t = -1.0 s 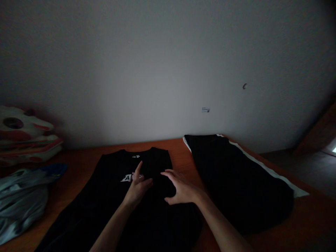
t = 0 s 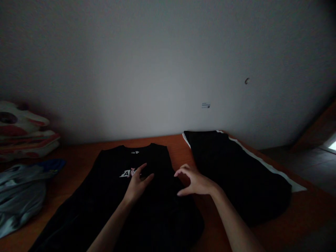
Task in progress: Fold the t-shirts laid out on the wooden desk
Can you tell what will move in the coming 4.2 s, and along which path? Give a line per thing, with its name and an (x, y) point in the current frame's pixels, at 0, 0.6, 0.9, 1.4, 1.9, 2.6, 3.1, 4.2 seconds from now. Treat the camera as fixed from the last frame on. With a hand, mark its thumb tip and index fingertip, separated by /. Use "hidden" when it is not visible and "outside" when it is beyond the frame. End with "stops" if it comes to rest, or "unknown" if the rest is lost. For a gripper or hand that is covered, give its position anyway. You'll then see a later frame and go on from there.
left hand: (156, 174)/(148, 164) (151, 173)/(150, 163) (150, 177)/(150, 169) (142, 171)/(143, 169) (139, 169)/(140, 168) (155, 183)/(154, 169) (142, 172)/(143, 167) (147, 173)/(147, 165)
right hand: (179, 195)/(175, 177) (174, 189)/(167, 178) (174, 185)/(164, 179) (168, 188)/(166, 187) (164, 198)/(164, 189) (165, 192)/(163, 175) (163, 196)/(163, 177) (163, 192)/(160, 179)

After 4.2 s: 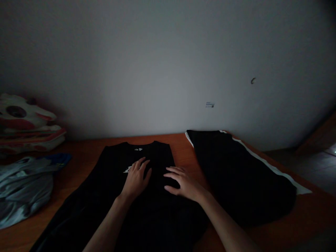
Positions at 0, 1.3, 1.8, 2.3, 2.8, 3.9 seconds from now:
black t-shirt with chest logo: (137, 201) (137, 202) (135, 205) (134, 201) (140, 194) (139, 194)
left hand: (150, 169)/(150, 162) (157, 176)/(159, 164) (149, 167)/(150, 163) (150, 169)/(151, 163) (128, 169)/(125, 161) (121, 174)/(122, 170)
right hand: (165, 188)/(163, 176) (166, 184)/(164, 175) (165, 172)/(164, 174) (150, 171)/(153, 161) (155, 161)/(157, 154) (175, 188)/(174, 180)

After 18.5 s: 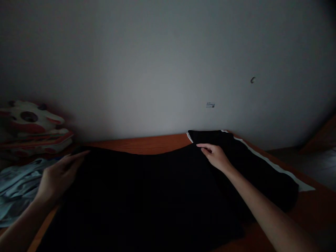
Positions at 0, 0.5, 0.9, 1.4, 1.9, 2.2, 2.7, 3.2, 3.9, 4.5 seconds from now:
black t-shirt with chest logo: (144, 200) (146, 200) (142, 205) (145, 205) (146, 196) (146, 192) (145, 193) (145, 197) (146, 198) (144, 193)
left hand: (82, 158)/(86, 151) (103, 233)/(110, 206) unknown
right hand: (201, 148)/(195, 145) (200, 193)/(195, 183) (203, 221)/(196, 205) (155, 187)/(153, 173) (156, 169)/(153, 166) (154, 170)/(153, 166) (154, 170)/(154, 163) (166, 164)/(172, 156) (168, 166)/(174, 156) (176, 163)/(186, 155)

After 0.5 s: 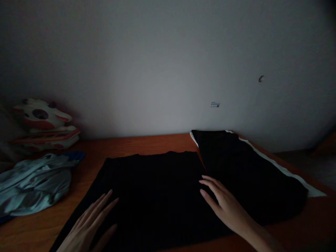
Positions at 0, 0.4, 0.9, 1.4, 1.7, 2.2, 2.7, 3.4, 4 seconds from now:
black t-shirt with chest logo: (150, 197) (146, 203) (148, 203) (149, 194) (149, 190) (149, 190) (148, 194) (149, 195) (148, 191)
right hand: (204, 194)/(199, 184) (206, 222)/(199, 205) (159, 186)/(156, 171) (159, 168)/(157, 165) (158, 169)/(156, 165) (157, 169)/(157, 161) (170, 163)/(175, 155) (171, 165)/(177, 156) (180, 162)/(189, 155)

